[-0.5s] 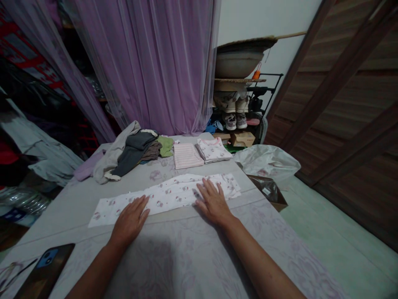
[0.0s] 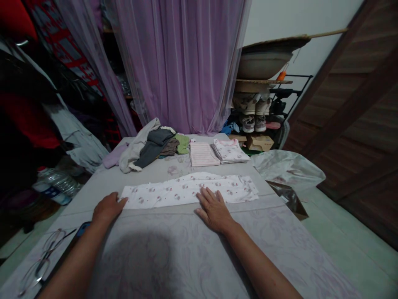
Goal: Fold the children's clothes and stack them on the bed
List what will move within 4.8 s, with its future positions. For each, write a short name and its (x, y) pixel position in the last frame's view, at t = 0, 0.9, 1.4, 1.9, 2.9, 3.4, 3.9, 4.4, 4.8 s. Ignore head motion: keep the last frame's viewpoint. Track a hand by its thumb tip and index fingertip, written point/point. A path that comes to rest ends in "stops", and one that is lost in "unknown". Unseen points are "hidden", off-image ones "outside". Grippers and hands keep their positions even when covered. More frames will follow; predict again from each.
left hand: (126, 198)/(119, 197) (123, 190)/(125, 190) (130, 193)/(129, 184) (125, 187)/(128, 179) (187, 204)/(190, 193) (188, 204)/(189, 192) (189, 204)/(188, 191) (183, 200)/(182, 189) (183, 200)/(181, 189)
right hand: (198, 211)/(198, 194) (196, 213)/(194, 199) (194, 210)/(192, 200) (197, 201)/(195, 201) (185, 176)/(186, 177) (185, 182)/(186, 183) (187, 179)/(187, 182) (195, 181)/(193, 179) (197, 172)/(199, 175)

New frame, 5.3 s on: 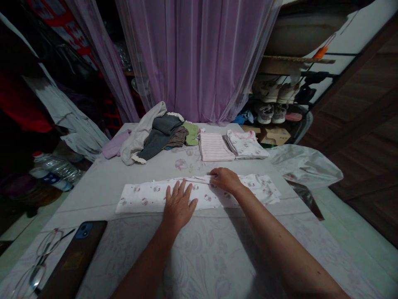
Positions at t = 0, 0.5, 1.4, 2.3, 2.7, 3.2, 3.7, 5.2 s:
left hand: (195, 198)/(192, 185) (195, 198)/(192, 185) (195, 198)/(192, 185) (186, 196)/(176, 182) (142, 196)/(137, 187) (125, 198)/(123, 200) (177, 215)/(177, 216) (150, 192)/(149, 185)
right hand: (213, 180)/(210, 175) (209, 180)/(210, 178) (210, 170)/(209, 171) (202, 188)/(201, 179) stops

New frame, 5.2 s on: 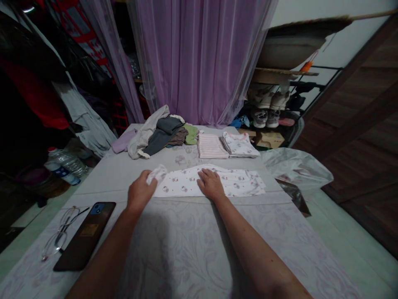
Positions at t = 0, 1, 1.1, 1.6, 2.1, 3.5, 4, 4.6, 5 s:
left hand: (153, 180)/(151, 175) (137, 185)/(134, 170) (138, 184)/(138, 173) (142, 186)/(144, 173) (176, 198)/(176, 195) (180, 193)/(180, 192) (194, 170)/(192, 167) (204, 168)/(201, 166) (208, 164)/(207, 163)
right hand: (199, 180)/(197, 173) (228, 195)/(225, 192) (228, 195)/(225, 192) (230, 194)/(225, 192) (234, 191)/(231, 192) (208, 197)/(206, 197) stops

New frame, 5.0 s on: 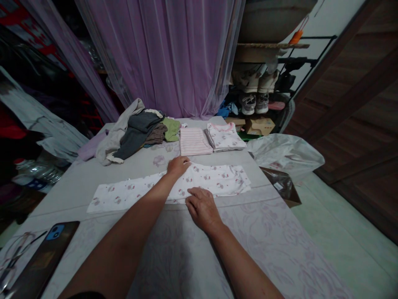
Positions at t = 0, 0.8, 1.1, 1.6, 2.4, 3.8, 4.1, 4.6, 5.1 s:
white patterned children's pants: (182, 184) (177, 185) (175, 186) (171, 187) (171, 185) (185, 182) (176, 181) (176, 186) (176, 187)
left hand: (190, 164)/(189, 162) (170, 206)/(175, 191) (153, 207)/(158, 195) (129, 208)/(131, 209) (132, 209)/(137, 206) (146, 212)/(150, 202) (120, 210)/(124, 196) (98, 200)/(97, 198) (97, 201)/(94, 207)
right hand: (187, 202)/(186, 203) (227, 198)/(223, 194) (230, 197)/(227, 193) (182, 211)/(177, 209) (165, 203)/(164, 203) (161, 190)/(158, 178) (158, 210)/(157, 193) (149, 217)/(147, 207) (150, 207)/(149, 208)

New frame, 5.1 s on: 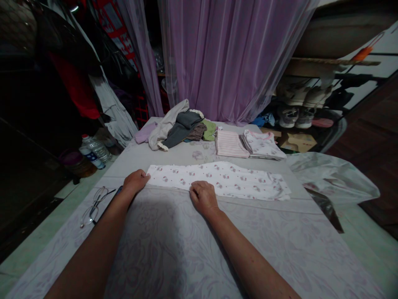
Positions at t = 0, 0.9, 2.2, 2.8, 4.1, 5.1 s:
white patterned children's pants: (215, 179) (216, 178) (240, 178) (235, 177) (234, 179) (236, 175)
left hand: (149, 175)/(146, 179) (153, 173)/(147, 178) (204, 174)/(202, 167) (194, 184)/(191, 173) (184, 181)/(179, 164) (197, 191)/(198, 179)
right hand: (192, 190)/(190, 191) (178, 192)/(182, 178) (213, 176)/(211, 173) (234, 181)/(234, 170) (207, 159)/(211, 149) (228, 180)/(229, 170)

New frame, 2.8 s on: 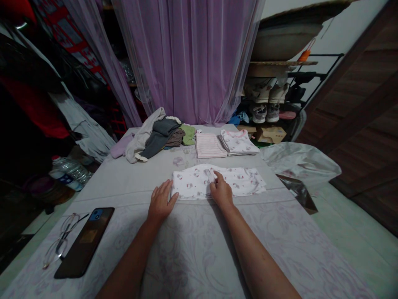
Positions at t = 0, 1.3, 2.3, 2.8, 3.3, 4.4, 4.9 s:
white patterned children's pants: (215, 180) (213, 182) (215, 178) (216, 176) (217, 178) (224, 183) (225, 180)
left hand: (175, 194)/(172, 183) (166, 193)/(158, 176) (179, 201)/(180, 188) (179, 201)/(181, 188) (179, 200)/(177, 184) (181, 199)/(180, 188) (209, 197)/(209, 184)
right hand: (214, 184)/(214, 173) (184, 167)/(187, 157) (209, 184)/(209, 173) (210, 184)/(209, 173) (209, 184)/(212, 171) (256, 178)/(257, 169) (220, 184)/(220, 174)

